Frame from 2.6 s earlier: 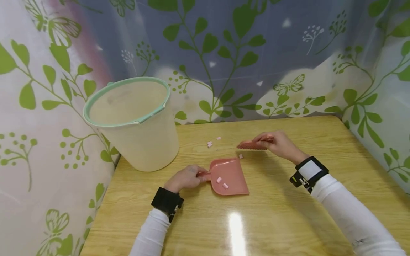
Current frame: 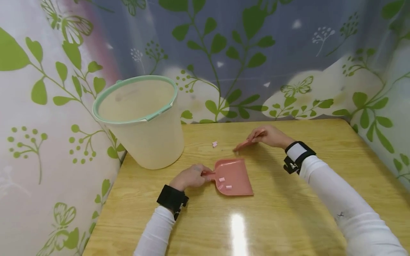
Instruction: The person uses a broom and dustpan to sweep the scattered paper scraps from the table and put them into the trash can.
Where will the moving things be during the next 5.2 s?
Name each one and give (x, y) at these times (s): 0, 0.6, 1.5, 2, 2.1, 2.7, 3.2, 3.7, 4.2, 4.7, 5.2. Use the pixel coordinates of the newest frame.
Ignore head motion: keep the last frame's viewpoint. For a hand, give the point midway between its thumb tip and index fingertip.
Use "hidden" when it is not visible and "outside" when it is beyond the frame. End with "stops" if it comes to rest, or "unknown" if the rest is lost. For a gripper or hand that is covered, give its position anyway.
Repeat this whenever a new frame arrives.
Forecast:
pink hand brush: (245, 144) (249, 150) (269, 166) (239, 174) (237, 169) (223, 143) (239, 140) (261, 152) (255, 165) (235, 176) (217, 135)
pink paper scrap: (214, 146) (214, 146) (214, 146) (214, 146) (214, 146) (228, 148) (240, 150) (254, 166) (253, 170) hidden hidden
right hand: (248, 140) (254, 147) (271, 158) (241, 157) (239, 151) (226, 143) (242, 139) (259, 146) (254, 158) (236, 166) (220, 138)

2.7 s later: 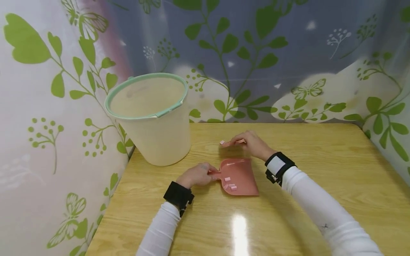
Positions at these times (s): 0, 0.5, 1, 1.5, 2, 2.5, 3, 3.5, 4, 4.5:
pink hand brush: (231, 143) (247, 141) (270, 153) (263, 167) (242, 176) (225, 135) (241, 148) (258, 149) (277, 155) (274, 164)
pink paper scrap: (235, 148) (247, 151) (261, 167) (260, 172) hidden hidden hidden hidden hidden hidden
pink paper scrap: (222, 142) (222, 142) (222, 142) (222, 142) (222, 142) (222, 142) (239, 150) (256, 157) (269, 169) (269, 169)
right hand: (234, 143) (250, 140) (267, 147) (262, 160) (244, 167) (229, 138) (247, 146) (265, 146) (277, 150) (272, 158)

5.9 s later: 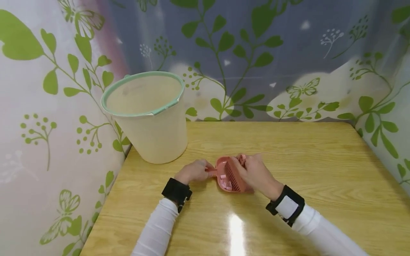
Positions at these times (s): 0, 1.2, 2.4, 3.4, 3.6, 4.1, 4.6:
pink dustpan: (228, 175) (198, 166) (158, 83) (147, 94) (147, 94) (136, 76) (204, 115)
pink hand brush: (235, 174) (254, 179) (256, 178) stops
pink paper scrap: (224, 176) (187, 170) hidden hidden hidden hidden hidden
left hand: (215, 170) (179, 166) (140, 95) (130, 99) (130, 97) (125, 90) (176, 126)
right hand: (237, 162) (259, 169) (261, 167) (262, 168) (262, 168) stops

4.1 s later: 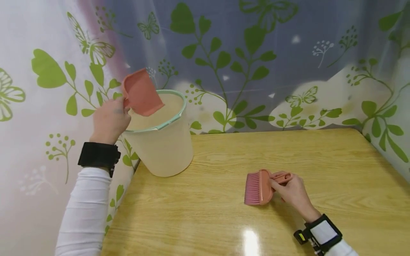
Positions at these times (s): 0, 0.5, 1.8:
pink dustpan: (142, 93) (203, 125) hidden
left hand: (133, 106) (178, 136) unknown

